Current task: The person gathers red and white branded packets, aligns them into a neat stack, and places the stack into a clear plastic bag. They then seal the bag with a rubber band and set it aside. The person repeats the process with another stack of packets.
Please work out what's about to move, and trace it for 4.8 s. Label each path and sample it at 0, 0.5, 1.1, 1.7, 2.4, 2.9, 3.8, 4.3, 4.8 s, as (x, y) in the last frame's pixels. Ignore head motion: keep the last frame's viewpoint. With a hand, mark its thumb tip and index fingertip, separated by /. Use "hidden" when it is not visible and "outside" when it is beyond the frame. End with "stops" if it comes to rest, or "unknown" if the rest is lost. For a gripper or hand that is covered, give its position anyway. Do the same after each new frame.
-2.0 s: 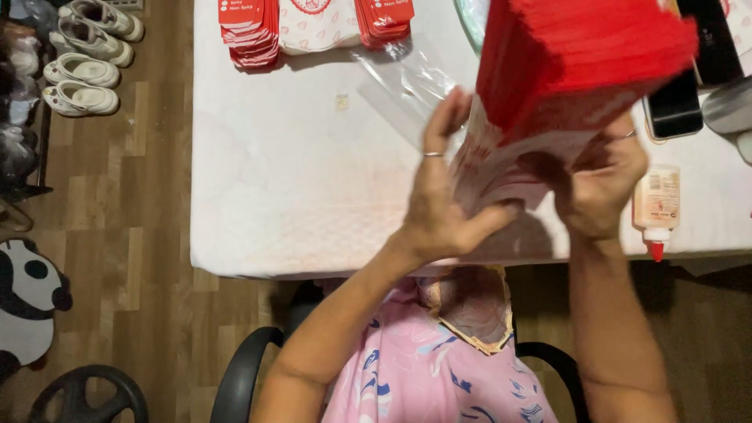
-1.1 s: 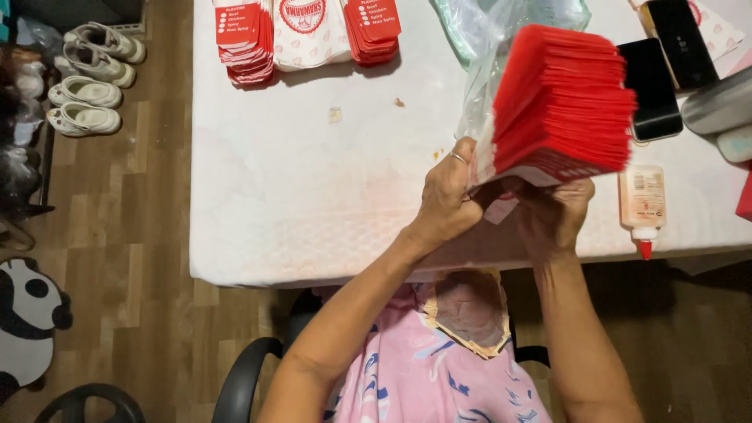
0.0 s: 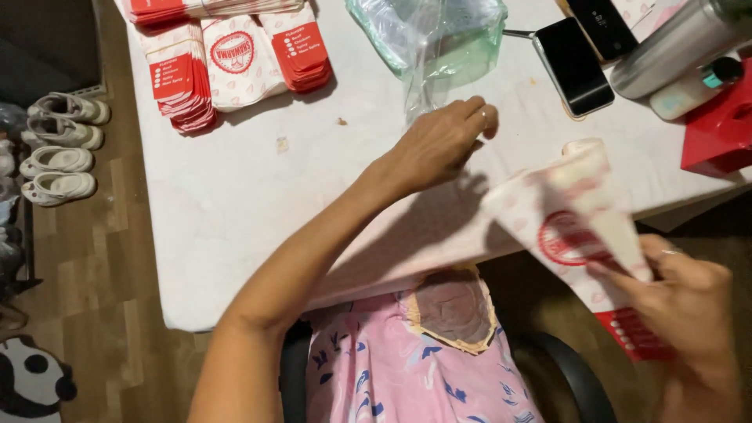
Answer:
stack of red and white shawarma packets: (582, 247) (607, 232) (512, 222) (452, 222) (473, 214) (475, 206) (474, 214) (458, 206) (452, 199)
clear plastic bag: (432, 71) (453, 139) (382, 127) (379, 120) (400, 121) (447, 131) (450, 165) (432, 169) (435, 169)
left hand: (478, 145)/(488, 140) (419, 125)/(457, 128) (365, 165)/(389, 138) (390, 194)/(427, 126) (418, 212)/(464, 181) (410, 186)/(412, 177) (444, 252)/(435, 256) (465, 215)/(467, 215) (503, 237)/(508, 231)
right hand: (597, 271)/(608, 246) (603, 252)/(618, 230) (516, 240)/(517, 204) (456, 236)/(456, 185) (480, 227)/(468, 175) (478, 220)/(479, 185) (477, 223)/(477, 198) (467, 219)/(475, 190) (485, 196)/(478, 183)

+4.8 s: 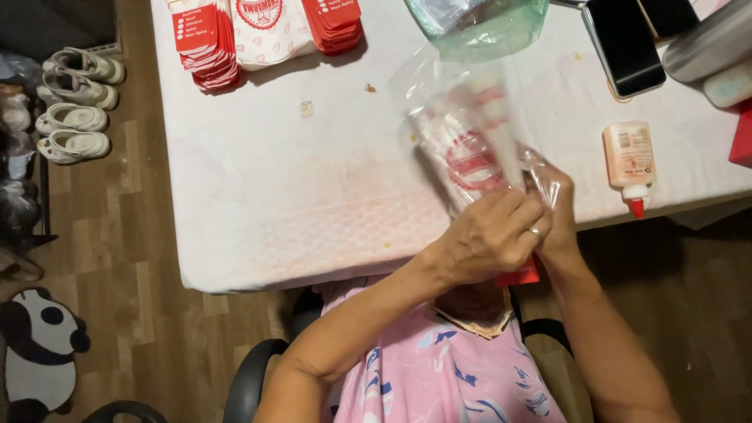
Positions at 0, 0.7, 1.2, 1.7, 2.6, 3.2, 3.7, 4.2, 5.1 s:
stack of red and white shawarma packets: (479, 176) (513, 170) (462, 178) (495, 173) (456, 169) (421, 150) (558, 93) (509, 91) (524, 96)
clear plastic bag: (468, 141) (500, 147) (471, 161) (471, 176) (449, 172) (415, 149) (503, 103) (477, 114) (508, 129)
left hand: (538, 215)/(543, 209) (492, 254)/(494, 238) (567, 220)/(564, 224) (392, 169)/(416, 107) (434, 182)/(451, 132) (504, 176)/(503, 158) (509, 2)/(521, 25) (453, 165)/(447, 97) (473, 67)/outside
right hand: (514, 175)/(508, 161) (512, 172)/(521, 149) (479, 188)/(488, 147) (490, 195)/(476, 143) (513, 216)/(520, 155) (491, 192)/(541, 130) (589, 155)/outside (495, 100)/(569, 1) (473, 170)/outside

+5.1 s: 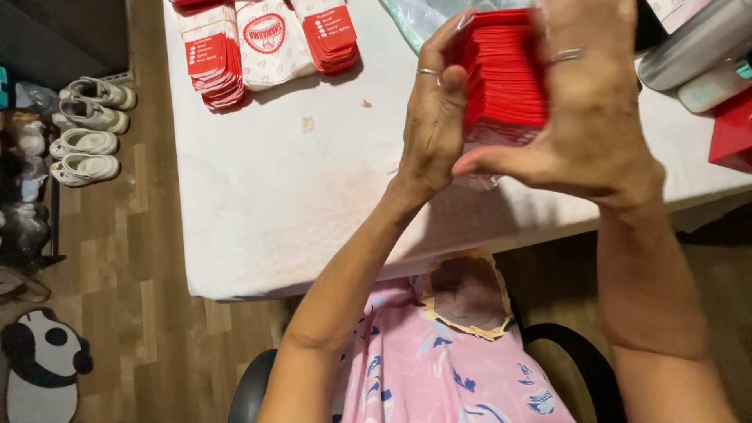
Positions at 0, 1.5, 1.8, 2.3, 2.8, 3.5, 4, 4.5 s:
stack of red and white shawarma packets: (499, 100) (470, 177) (470, 202) (456, 178) (462, 177) (459, 179) (464, 180) (475, 183)
clear plastic bag: (488, 129) (464, 174) (465, 191) (456, 181) (462, 180) (459, 179) (466, 178) (477, 181)
left hand: (452, 75)/(467, 15) (437, 201)/(410, 63) (409, 199)/(372, 139) (409, 200)/(372, 138) (414, 179)/(378, 138) (386, 166)/(378, 148) (394, 167)/(381, 138) (385, 152)/(390, 155)
right hand: (459, 169)/outside (529, 174)/(546, 131) (521, 203)/(543, 167) (514, 209)/(550, 147) (515, 210)/(547, 150) (546, 182)/(557, 181) (579, 173)/(590, 173) (575, 208)/(608, 147)

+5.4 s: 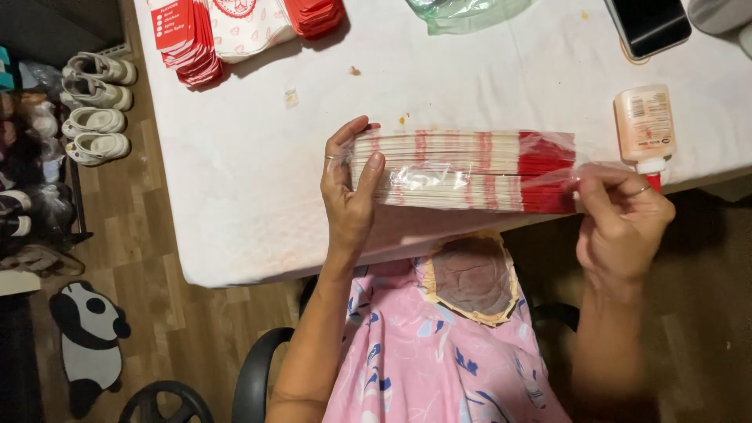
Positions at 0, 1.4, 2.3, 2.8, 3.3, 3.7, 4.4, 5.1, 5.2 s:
clear plastic bag: (464, 172) (448, 166) (449, 168) (448, 172) (449, 171) (450, 172) (472, 167) (448, 169) (456, 163)
left hand: (376, 156)/(363, 122) (381, 158)/(367, 122) (376, 162)/(367, 124) (381, 177)/(374, 129) (383, 177)/(366, 127) (384, 179)/(364, 126) (371, 150)/(378, 142) (599, 215)/(597, 99) (587, 189)/(577, 150)
right hand: (584, 174)/(585, 181) (471, 204)/(473, 182) (484, 206)/(477, 168) (494, 198)/(484, 164) (488, 202)/(478, 161) (489, 199)/(479, 161) (592, 158)/(587, 157) (617, 155)/(675, 145) (617, 157)/(669, 142)

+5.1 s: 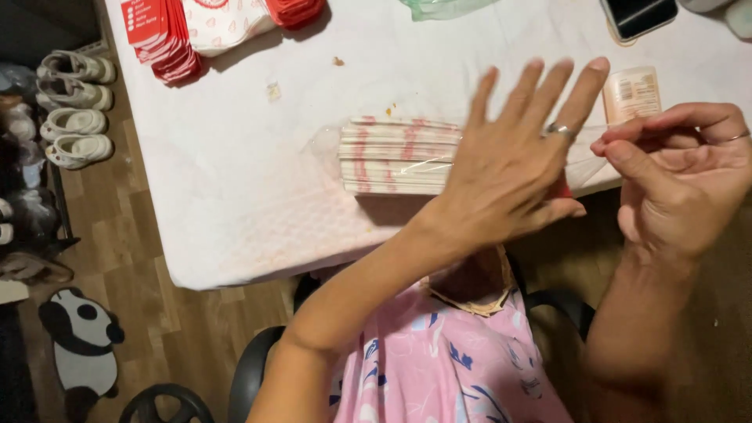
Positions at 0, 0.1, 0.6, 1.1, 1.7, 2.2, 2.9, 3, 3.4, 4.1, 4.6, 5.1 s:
stack of red and white shawarma packets: (441, 159) (450, 159) (543, 66) (436, 92) (469, 117) (437, 131) (437, 154) (433, 151) (419, 155) outside outside outside
clear plastic bag: (435, 159) (445, 153) (509, 94) (421, 114) (458, 127) (430, 129) (440, 146) (436, 146) (408, 155) outside outside outside
left hand: (587, 199)/(582, 81) (575, 173)/(564, 134) outside (370, 28)/(386, 16) (458, 132)/outside (364, 151)/(347, 102) (360, 136)/(360, 129) (360, 130)/(359, 123) (339, 103)/(344, 125) outside outside outside
right hand: (604, 138)/(661, 124) (603, 139)/(655, 122) (520, 114)/outside (434, 147)/outside (473, 78)/(506, 16) (526, 120)/(539, 97) (523, 118)/(518, 128) (528, 119)/(517, 124) (509, 152)/(522, 152) outside outside outside

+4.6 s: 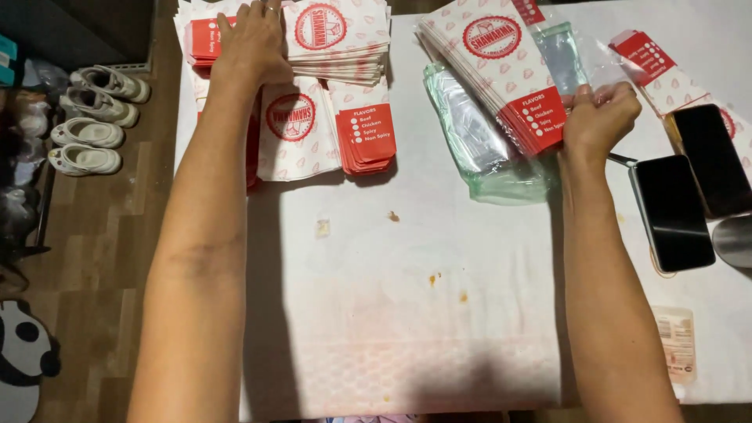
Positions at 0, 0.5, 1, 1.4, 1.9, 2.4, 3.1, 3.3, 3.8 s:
stack of red and white shawarma packets: (499, 65) (503, 65) (516, 71) stops
clear plastic bag: (517, 68) (522, 73) (515, 151) stops
stack of red and white shawarma packets: (296, 38) (290, 44) (406, 195) (425, 364) (361, 364) (244, 312) (403, 310) (404, 284) (374, 277)
dark rubber band: hidden hidden (355, 206) (429, 380) (376, 379) (473, 341) (599, 290) (634, 276) (596, 245)
left hand: (274, 66)/(275, 17) (279, 79)/(249, 22) (408, 239)/(346, 154) (422, 335)/(410, 287) (366, 311)/(328, 286) (228, 282)/(218, 279) (414, 291)/(397, 235) (412, 263)/(393, 196) (348, 280)/(353, 262)
right hand: (585, 88)/(597, 99) (587, 75)/(595, 90) (460, 243)/(477, 204) (447, 345)/(446, 313) (394, 378)/(392, 364) (506, 362)/(505, 359) (612, 264)/(611, 256) (640, 247)/(635, 237) (620, 216)/(616, 212)

